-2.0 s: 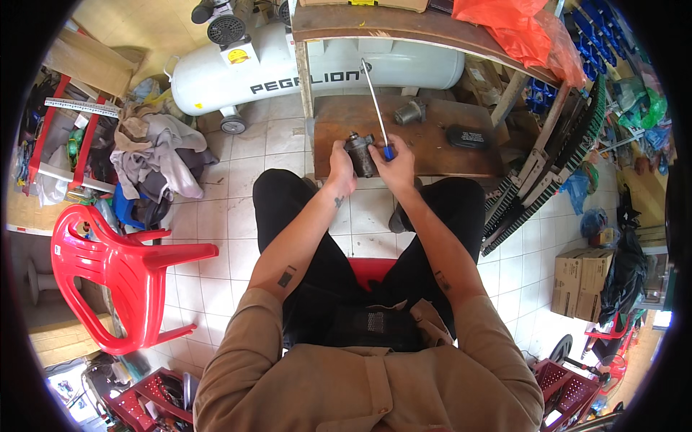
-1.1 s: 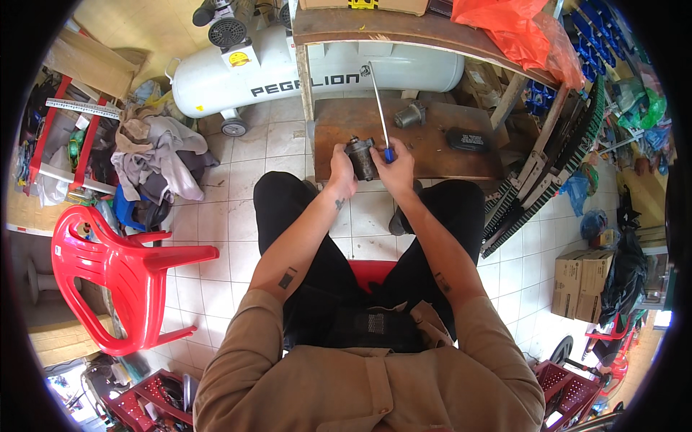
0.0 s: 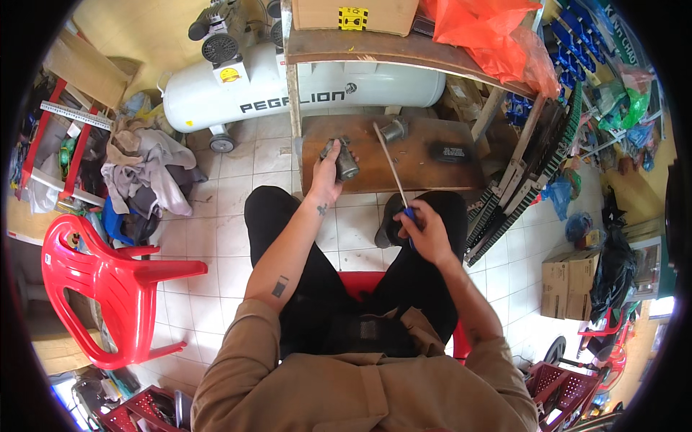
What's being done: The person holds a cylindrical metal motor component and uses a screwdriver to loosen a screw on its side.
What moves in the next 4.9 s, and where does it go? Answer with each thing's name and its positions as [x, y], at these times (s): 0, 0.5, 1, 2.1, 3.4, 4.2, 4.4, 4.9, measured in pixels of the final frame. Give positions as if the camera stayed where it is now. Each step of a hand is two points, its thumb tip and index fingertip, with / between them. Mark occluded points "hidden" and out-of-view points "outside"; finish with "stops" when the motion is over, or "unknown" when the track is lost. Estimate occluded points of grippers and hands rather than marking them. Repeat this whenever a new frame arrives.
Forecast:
long blue-handled screwdriver: [398, 184] [376, 195] [378, 195] [378, 192] [378, 196] stops
left hand: [334, 141]/[344, 144] [323, 141]/[337, 146] [327, 142]/[337, 146] [329, 140]/[329, 143] [327, 141]/[325, 146] [332, 140]/[328, 143] stops
right hand: [402, 218]/[404, 204] [395, 229]/[397, 215] [395, 227]/[396, 213] [393, 225]/[395, 210] [392, 225]/[397, 229] [392, 227]/[399, 228] [392, 224]/[391, 228] [393, 226]/[398, 225]

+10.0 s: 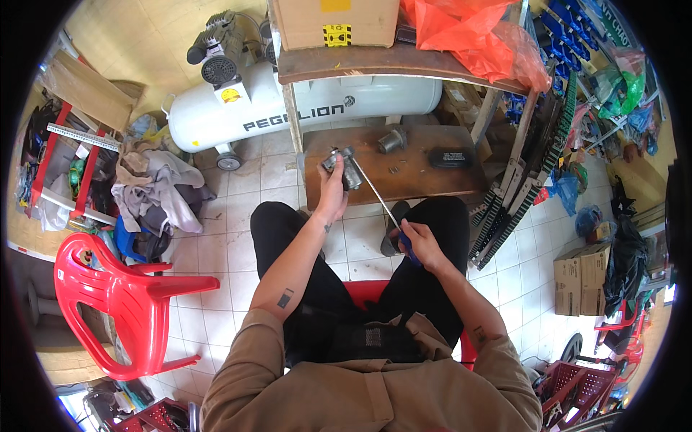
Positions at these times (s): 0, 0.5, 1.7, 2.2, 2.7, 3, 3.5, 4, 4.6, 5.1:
cylindrical metal motor component: [347, 168] [347, 168] [347, 169] [347, 169] [348, 170] [348, 170] [320, 169] [328, 178] [336, 176] [357, 182]
long blue-handled screwdriver: [385, 206] [384, 207] [383, 206] [388, 213] [390, 216] [390, 216] [382, 168] [361, 159] [369, 141] [373, 145]
left hand: [337, 157]/[336, 157] [337, 157]/[335, 157] [340, 159]/[335, 159] [343, 159]/[336, 159] [346, 159]/[339, 160] [345, 159]/[339, 160] [303, 146]/[321, 154] [306, 153]/[332, 160] [321, 155]/[337, 164] [354, 165]/[356, 171]
right hand: [398, 226]/[396, 237] [397, 228]/[396, 239] [394, 230]/[393, 241] [399, 226]/[391, 240] [404, 224]/[393, 242] [400, 226]/[390, 242] [388, 196]/[404, 206] [358, 174]/[369, 174] [368, 165]/[374, 168] [369, 174]/[374, 172]

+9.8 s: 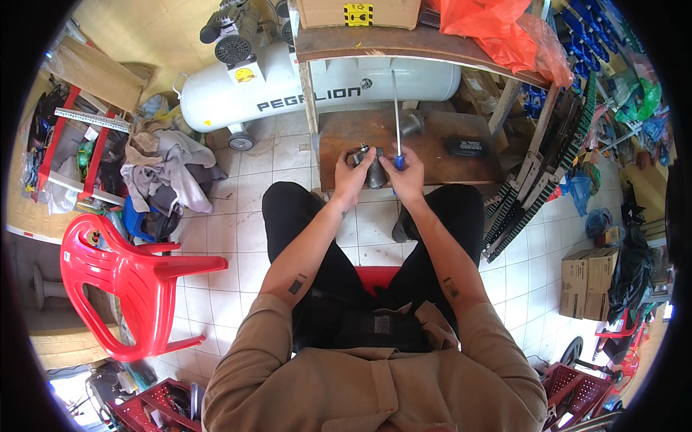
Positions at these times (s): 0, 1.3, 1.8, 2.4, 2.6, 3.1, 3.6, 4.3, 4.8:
cylindrical metal motor component: [372, 166] [355, 154] [358, 155] stops
long blue-handled screwdriver: [397, 130] [396, 196] stops
left hand: [372, 149]/[362, 151] [341, 136]/[357, 142] [348, 138]/[359, 142] [348, 138]/[360, 144] [348, 138]/[360, 144] [348, 138]/[359, 144] [349, 139]/[358, 144] [354, 140]/[359, 144] [356, 140]/[360, 144]
right hand: [382, 158]/[392, 145] [411, 227]/[412, 214] stops

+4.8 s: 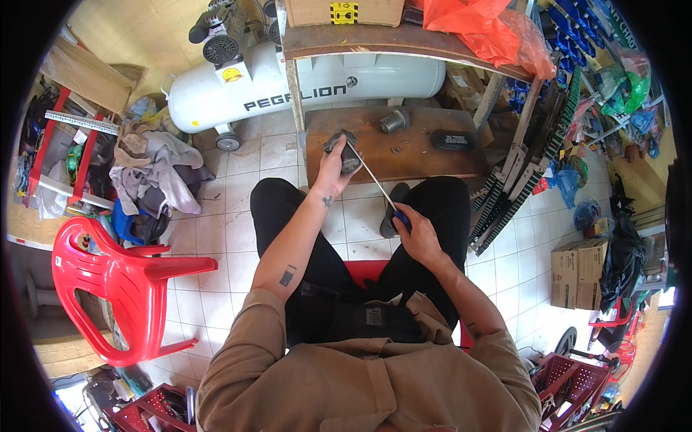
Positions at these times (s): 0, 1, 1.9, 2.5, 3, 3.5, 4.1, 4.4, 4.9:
left hand: [342, 136]/[346, 140] [342, 136]/[345, 140] [336, 134]/[332, 136] stops
right hand: [397, 220]/[398, 205] [397, 220]/[398, 206] [399, 221]/[403, 219] [400, 215]/[394, 224] stops

